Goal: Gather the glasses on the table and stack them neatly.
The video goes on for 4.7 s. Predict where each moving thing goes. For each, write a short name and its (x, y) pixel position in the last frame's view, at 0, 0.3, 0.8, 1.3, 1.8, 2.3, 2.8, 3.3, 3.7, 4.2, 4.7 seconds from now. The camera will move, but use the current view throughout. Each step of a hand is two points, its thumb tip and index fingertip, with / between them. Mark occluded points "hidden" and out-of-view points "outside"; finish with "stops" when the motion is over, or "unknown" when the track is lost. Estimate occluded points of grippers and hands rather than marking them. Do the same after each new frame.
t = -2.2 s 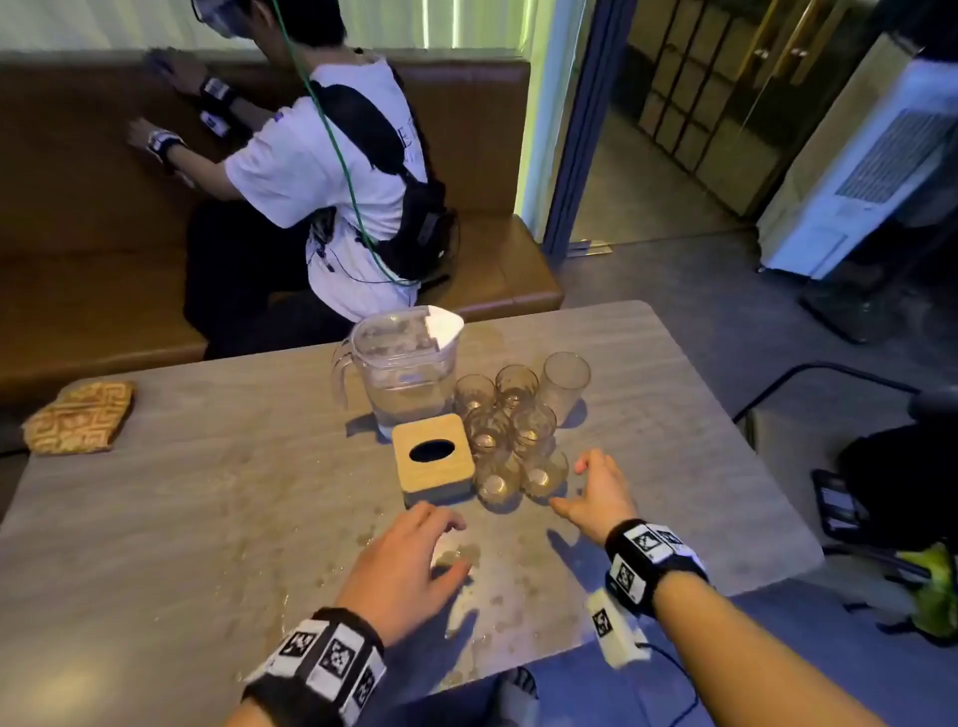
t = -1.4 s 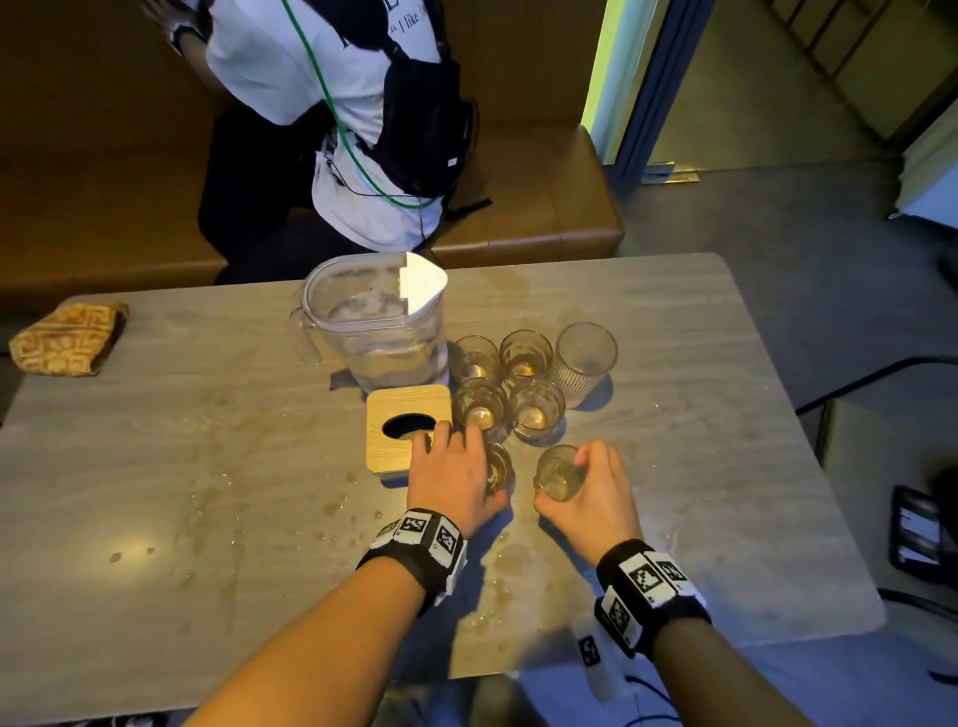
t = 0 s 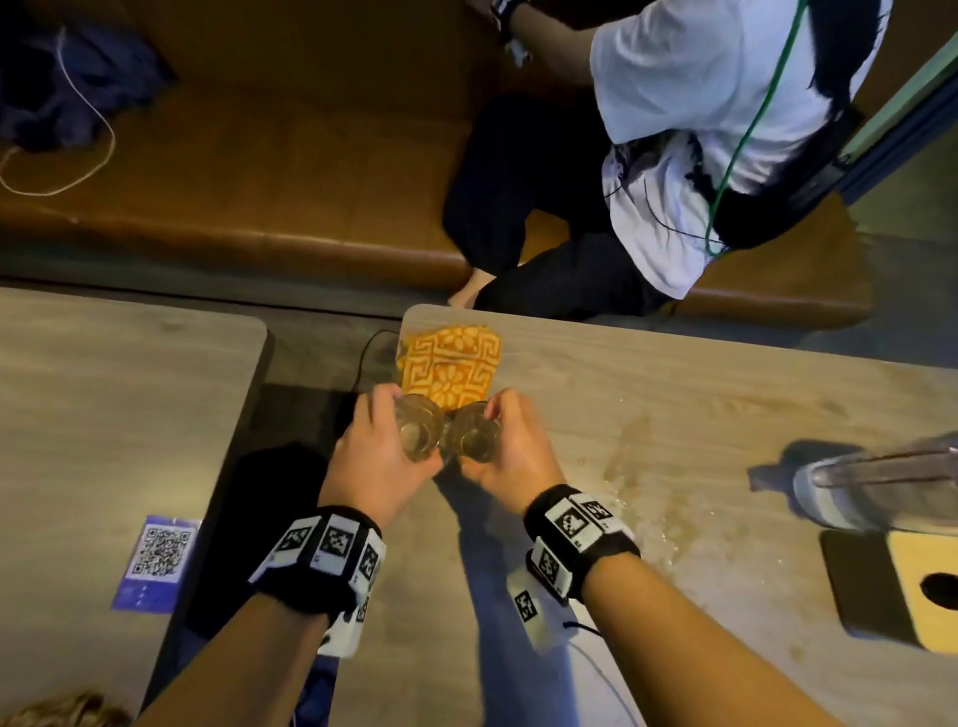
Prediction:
short clear glass: outside outside outside outside outside outside outside (419, 530) (390, 501) (403, 485) (399, 486)
short clear glass: outside outside outside outside outside outside outside (578, 499) (470, 497) (472, 493) (468, 486)
left hand: (445, 457)/(404, 403) (437, 454)/(401, 395) (530, 543)/(503, 467) outside outside outside outside (469, 574)/(390, 508) (428, 535)/(373, 475) (426, 531)/(383, 461) (560, 629)/(529, 537)
right hand: (463, 462)/(487, 424) (453, 458)/(478, 416) (550, 536)/(565, 456) outside outside outside outside (547, 548)/(611, 485) (447, 535)/(485, 492) (449, 536)/(492, 488) (601, 598)/(618, 532)

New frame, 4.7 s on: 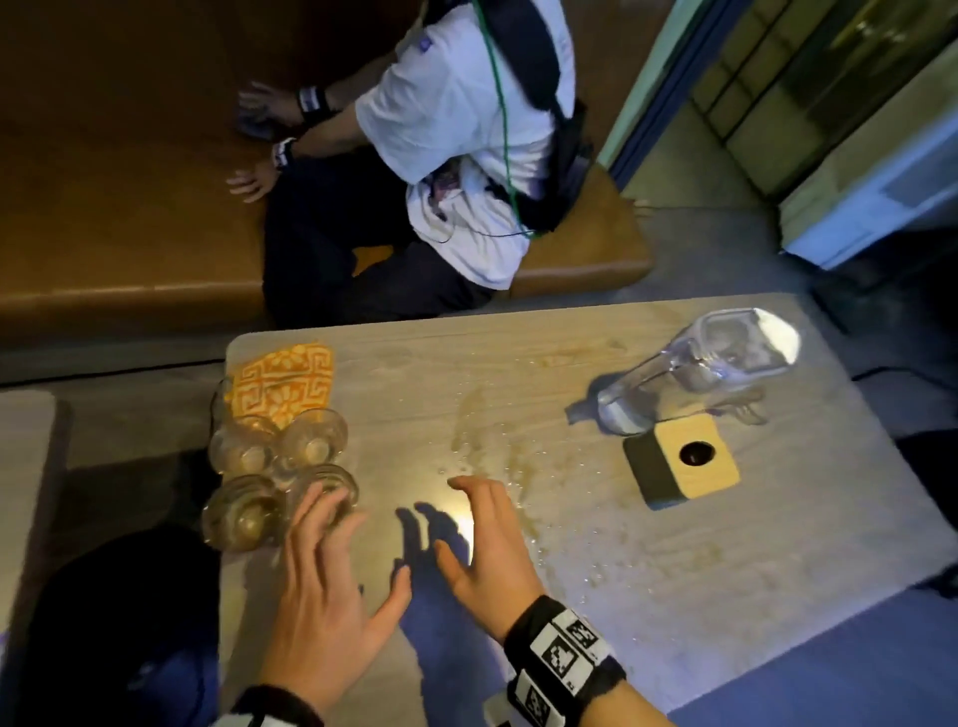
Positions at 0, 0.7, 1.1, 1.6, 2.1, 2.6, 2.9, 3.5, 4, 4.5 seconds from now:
short clear glass: (707, 388) (707, 388) (707, 388) (765, 406) (859, 435) (418, 652) (222, 689) (239, 603) (247, 598) hidden
short clear glass: (728, 385) (728, 385) (749, 361) (846, 374) (885, 385) (478, 534) (345, 586) (324, 579) stops
left hand: (404, 579)/(364, 513) (799, 493)/(792, 482) (776, 436)/(768, 411) (715, 412)/(714, 381) (870, 473)/(839, 410) (454, 687)/(404, 574) (275, 709)/(199, 621) (280, 635)/(214, 569) (292, 649)/(215, 580) (715, 626)/(722, 576)
right hand: (443, 544)/(445, 485) (766, 394)/(752, 348) (763, 376)/(759, 336) (850, 396)/(876, 351) (875, 417)/(927, 364) (470, 595)/(484, 496) (325, 642)/(353, 540) (310, 629)/(342, 550) (319, 639)/(348, 542) (803, 531)/(849, 495)

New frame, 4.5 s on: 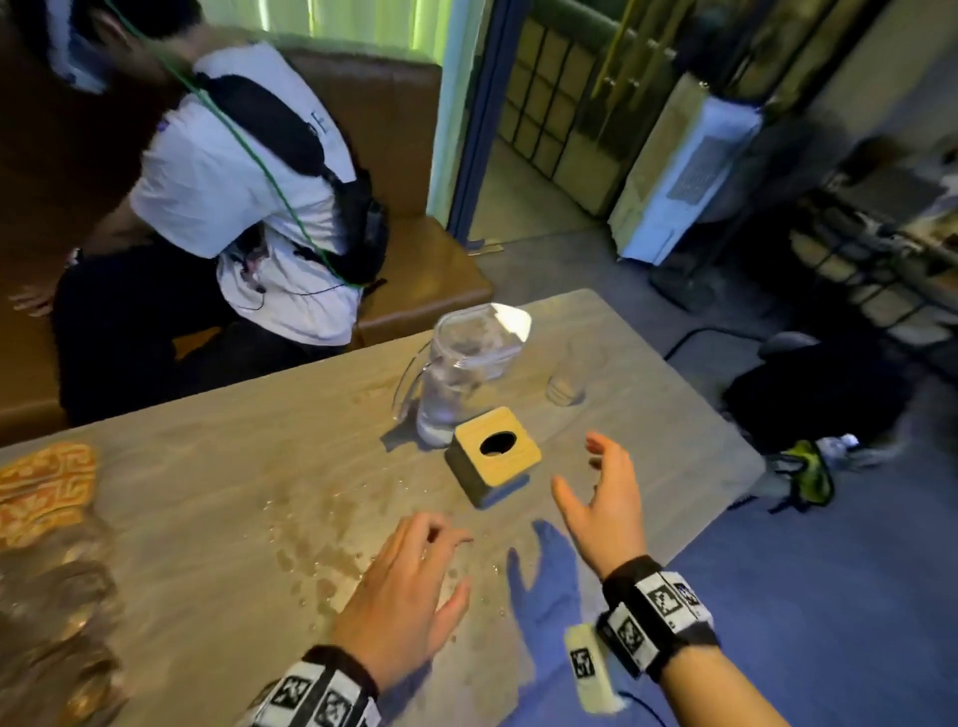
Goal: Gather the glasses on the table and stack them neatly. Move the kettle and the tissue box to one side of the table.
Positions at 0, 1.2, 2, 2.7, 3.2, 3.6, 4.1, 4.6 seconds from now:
tall ribbed glass: (572, 373) (540, 409) outside outside outside outside stops
orange patterned rag: (45, 490) (45, 490) (45, 490) (139, 441) (123, 461) (132, 456) stops
left hand: (473, 596)/(473, 546) (557, 446)/(541, 384) outside (10, 495)/outside (36, 508)/outside (71, 514)/outside (442, 559)/(434, 505) (497, 477)/(484, 467)
right hand: (555, 482)/(583, 439) (531, 432)/(562, 366) (76, 454)/(25, 419) (150, 449)/(144, 414) (128, 478)/(129, 437) (155, 493)/(154, 437) (477, 521)/(490, 475) (515, 445)/(514, 432)

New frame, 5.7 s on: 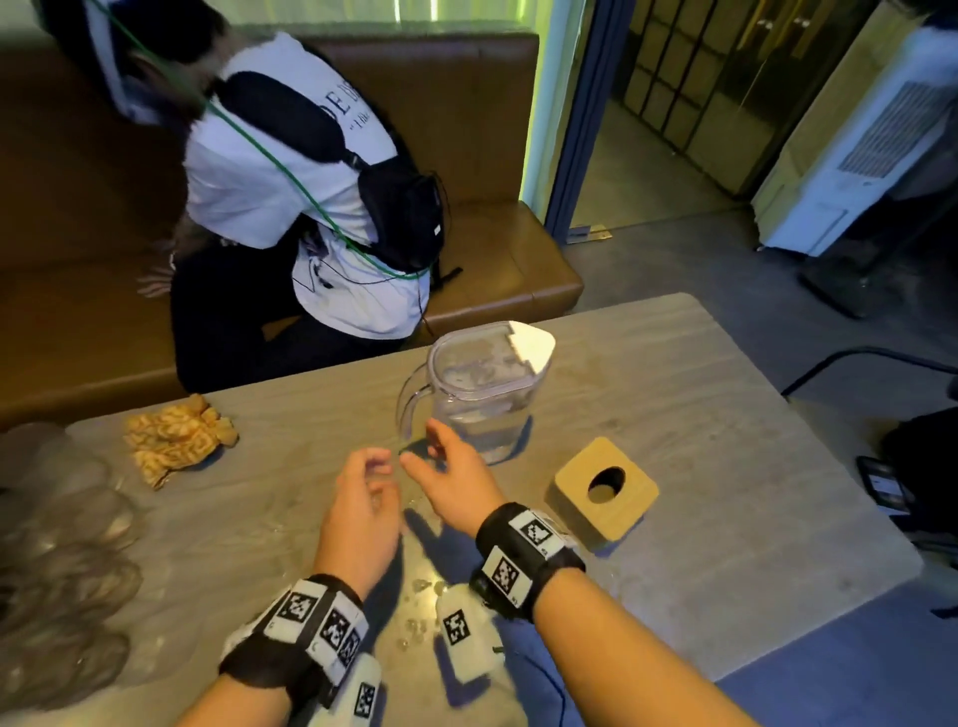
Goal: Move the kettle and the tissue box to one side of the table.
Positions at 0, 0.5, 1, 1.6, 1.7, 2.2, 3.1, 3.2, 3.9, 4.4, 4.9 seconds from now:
clear plastic kettle with white spout: (484, 387) (488, 388) (521, 395) (525, 405) (519, 401) (505, 441) outside outside outside outside outside
left hand: (391, 481)/(395, 454) (443, 442)/(432, 400) (470, 434)/(448, 357) (504, 453)/(479, 351) (516, 461)/(489, 359) (487, 526)/(455, 414) outside outside outside outside outside
right hand: (402, 456)/(425, 418) (430, 468)/(426, 433) (483, 453)/(560, 405) (518, 449)/(581, 359) (498, 448)/(569, 364) (503, 490)/(555, 380) outside outside outside outside outside/(212, 637)

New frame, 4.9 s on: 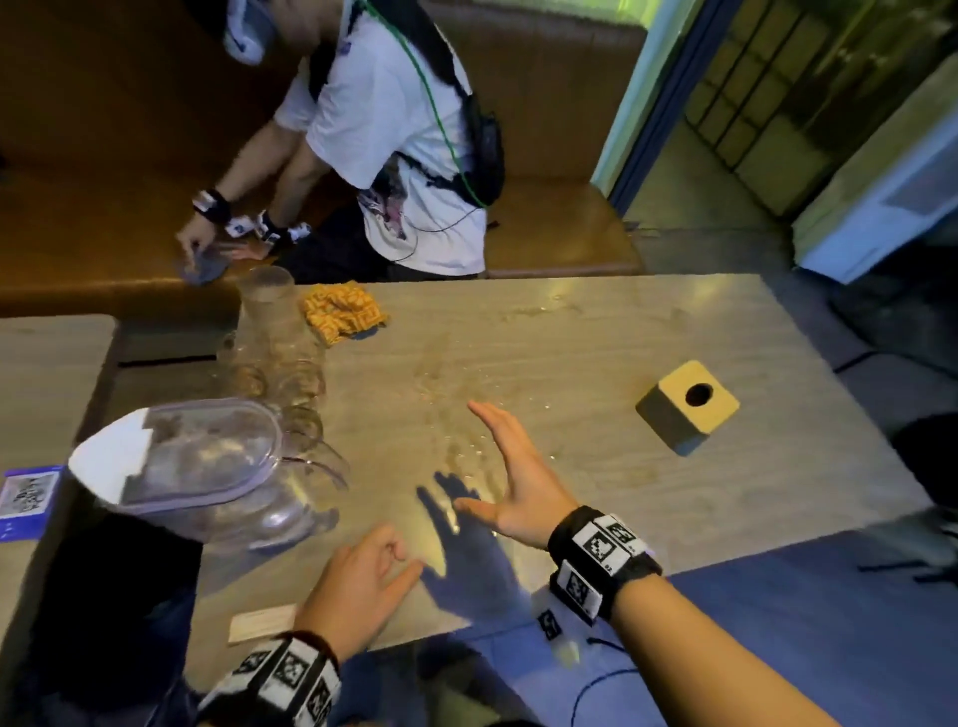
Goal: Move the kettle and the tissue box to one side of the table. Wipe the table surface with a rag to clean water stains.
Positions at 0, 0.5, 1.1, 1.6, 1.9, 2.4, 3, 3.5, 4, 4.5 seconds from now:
tissue box with wooden lid: (690, 405) (690, 405) (683, 405) (519, 509) (357, 607) (246, 655) (240, 611) (238, 608) (238, 608) hidden
left hand: (420, 567)/(393, 568) (688, 409)/(661, 377) (708, 381)/(640, 359) (516, 484)/(487, 470) (320, 590)/(311, 582) (187, 674)/(200, 668) (206, 643)/(217, 664) (251, 663)/(218, 699) (454, 374)/(447, 378) (362, 332)/(344, 314)
right hand: (452, 499)/(468, 403) (730, 406)/(754, 408) (716, 393)/(722, 390) (549, 478)/(525, 494) (399, 548)/(426, 636) (258, 595)/(323, 651) (268, 573)/(305, 606) (311, 559)/(346, 599) (458, 358)/(469, 360) (380, 322)/(358, 303)

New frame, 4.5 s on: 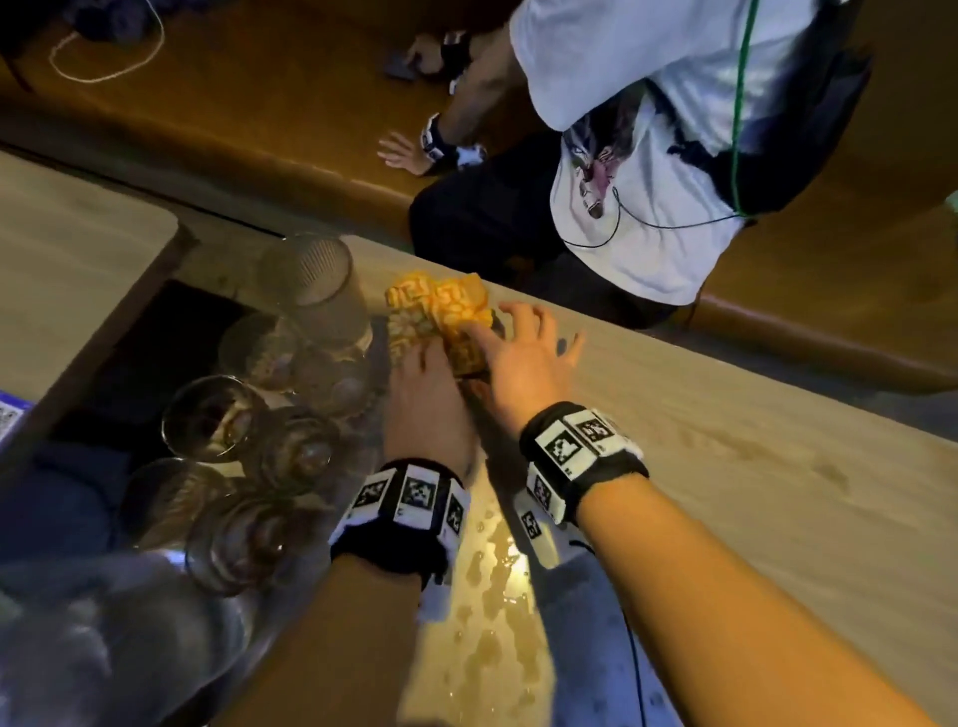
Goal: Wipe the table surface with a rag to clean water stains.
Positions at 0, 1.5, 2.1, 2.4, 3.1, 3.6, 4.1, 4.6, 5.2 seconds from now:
orange patterned rag: (440, 315) hidden outside outside outside outside outside outside outside

